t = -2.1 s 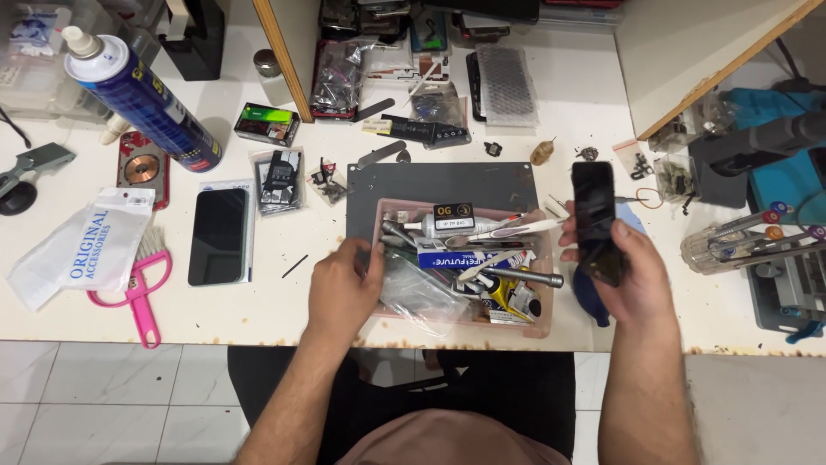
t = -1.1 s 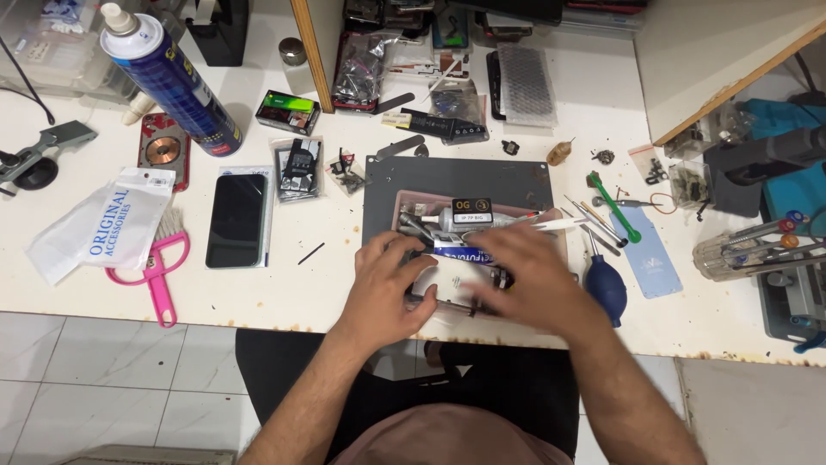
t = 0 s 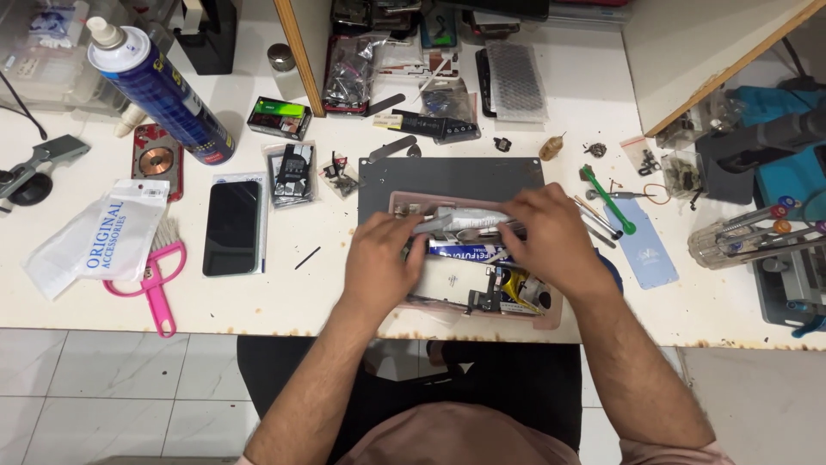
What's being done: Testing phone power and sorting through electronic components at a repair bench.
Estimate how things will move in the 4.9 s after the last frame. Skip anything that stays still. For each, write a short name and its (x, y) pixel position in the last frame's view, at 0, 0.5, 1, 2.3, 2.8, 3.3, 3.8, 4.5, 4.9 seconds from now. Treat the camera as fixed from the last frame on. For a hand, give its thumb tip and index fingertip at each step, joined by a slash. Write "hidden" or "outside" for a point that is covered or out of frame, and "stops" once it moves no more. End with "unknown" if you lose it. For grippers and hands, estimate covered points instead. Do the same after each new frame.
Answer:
large white glue tube: (467, 220) (502, 208) (478, 227) (468, 201) (492, 211) (463, 206) (202, 211) (264, 233) (318, 223)
small yellow glue tube: (523, 289) (523, 289) (523, 289) (554, 244) (547, 233) (453, 226) (194, 235) (262, 253) (321, 245)
left hand: (421, 240)/(423, 222) (427, 244)/(432, 220) (453, 204)/(446, 179) (442, 242)/(421, 205) (472, 258)/(454, 229) (446, 251)/(422, 217) (200, 259)/(197, 236) (272, 268)/(253, 243) (304, 262)/(290, 239)
right hand: (502, 225)/(499, 207) (527, 230)/(528, 221) (510, 256)/(504, 252) (575, 258)/(575, 240) (548, 254)/(552, 239) (533, 256)/(527, 234) (561, 254)/(564, 244) (571, 246)/(571, 246) (567, 264)/(572, 246)

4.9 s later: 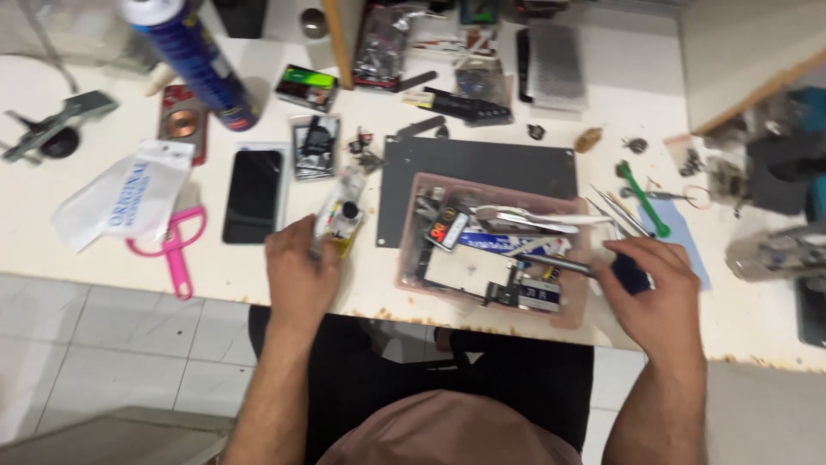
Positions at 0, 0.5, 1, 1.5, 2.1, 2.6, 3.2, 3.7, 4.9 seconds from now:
phone screen assembly: (467, 271) (467, 271) (467, 271) (467, 271) (467, 271) (495, 275) (491, 265) (586, 254) (564, 255)
small yellow glue tube: (343, 223) (360, 229) (354, 233) stops
gray metal screwdriver: (558, 264) (556, 262) (643, 267) (730, 269) (716, 277) stops
empty clear plastic bag: hidden hidden hidden hidden hidden hidden hidden (475, 290) (457, 278)
left hand: (325, 239)/(312, 215) (379, 253)/(371, 230) (380, 252)/(380, 242) (395, 253)/(400, 250) (477, 288)/(478, 263) (480, 288)/(486, 266) (436, 248)/(439, 221) (471, 256)/(472, 223) (458, 292)/(471, 288)
right hand: (598, 265)/(606, 246) (564, 269)/(558, 255) (657, 277)/(653, 264) (746, 286)/(744, 272) (724, 298)/(725, 293) (609, 280)/(613, 268) (531, 269)/(536, 245) (641, 265)/(646, 247) (615, 266)/(621, 247)

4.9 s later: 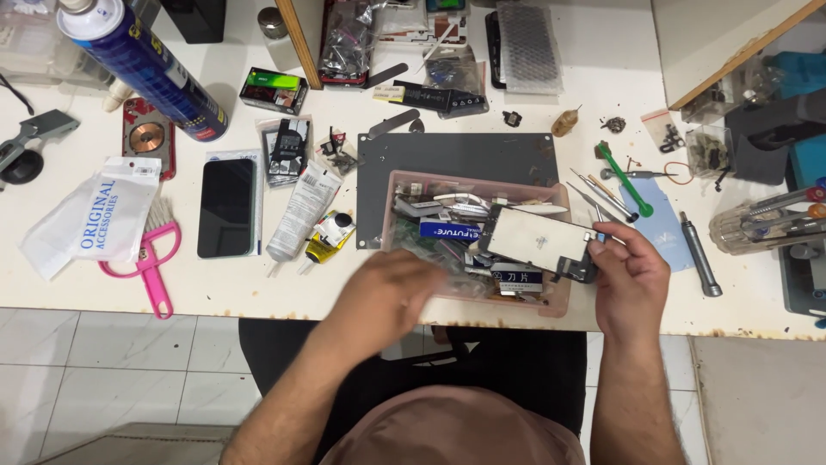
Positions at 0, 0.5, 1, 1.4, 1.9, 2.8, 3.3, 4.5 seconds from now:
phone screen assembly: (539, 242) (501, 225) (479, 239) stops
empty clear plastic bag: (432, 274) (368, 217) (331, 262) (127, 255) (75, 217) (39, 232) (39, 223) (39, 223)
zip bag with green circuit board: (419, 245) (419, 245) (414, 257) (431, 240) (452, 234) (460, 228) (464, 224) (444, 188)
left hand: (435, 287)/(449, 282) (359, 221)/(357, 198) (319, 242)/(329, 220) (134, 242)/(108, 215) (74, 210)/(73, 197) (28, 212)/outside (461, 242)/(446, 228) (434, 205)/(430, 176)
right hand: (595, 247)/(600, 227) (551, 231)/(565, 217) (442, 272)/(439, 255) (471, 242)/(463, 230) (492, 225)/(490, 212) (504, 220)/(503, 207) (513, 208)/(518, 192) (529, 209)/(538, 198)

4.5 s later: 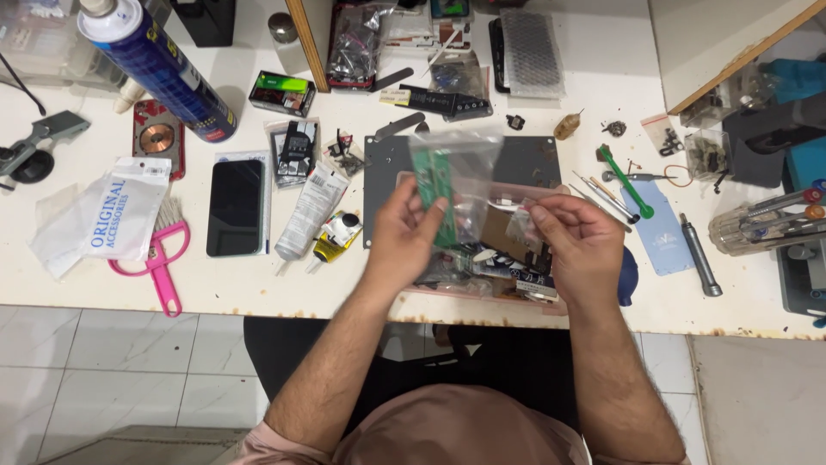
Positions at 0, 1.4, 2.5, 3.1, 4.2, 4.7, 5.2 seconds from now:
zip bag with green circuit board: (452, 187) (415, 193) (412, 194) (417, 200) (423, 209) (392, 194) (373, 197)
clear bag of small black parts: (454, 274) (463, 269) (542, 224) (544, 236) (543, 209) (420, 189) (397, 181)
tiny zip bag with red stripe: (514, 203) (434, 220) (434, 220) (438, 227) (445, 234) hidden hidden
left hand: (440, 205)/(437, 177) (430, 207)/(422, 202) (419, 202)/(413, 193) (423, 213)/(417, 185) (426, 216)/(418, 184) (425, 218)/(407, 186) (404, 215)/(386, 186)
right hand: (534, 210)/(542, 199) (497, 262)/(486, 253) (607, 202)/(601, 191) (601, 198)/(606, 184) (594, 170)/(585, 157) (499, 191)/(506, 166) (513, 251)/(512, 222)

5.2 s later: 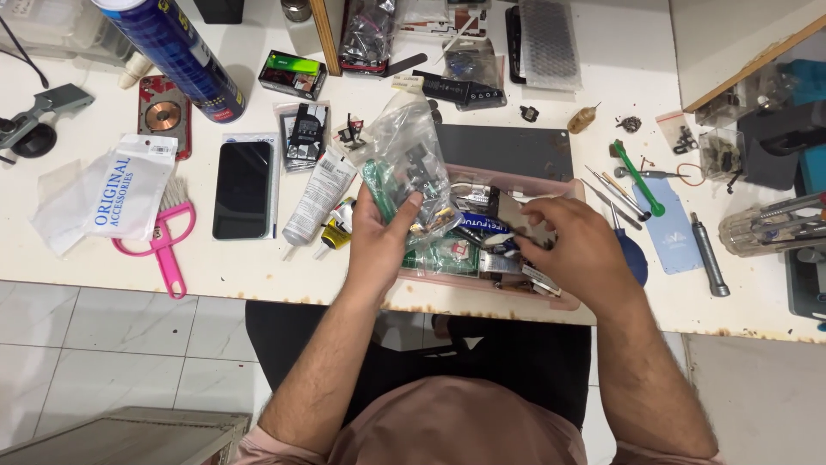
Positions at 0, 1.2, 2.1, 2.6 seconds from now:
zip bag with green circuit board: (390, 183) (364, 186) (422, 194) (428, 194)
clear bag of small black parts: (416, 168) (390, 163) (456, 184) (465, 189)
small zip bag with red stripe: hidden (447, 241) (524, 185) (514, 191)
left hand: (419, 203)/(400, 174) (404, 203)/(384, 176) (453, 215)/(436, 178) (453, 212)/(442, 180)
right hand: (526, 244)/(526, 215) (465, 262)/(466, 253) (532, 209)/(529, 199) (530, 205)/(524, 195)

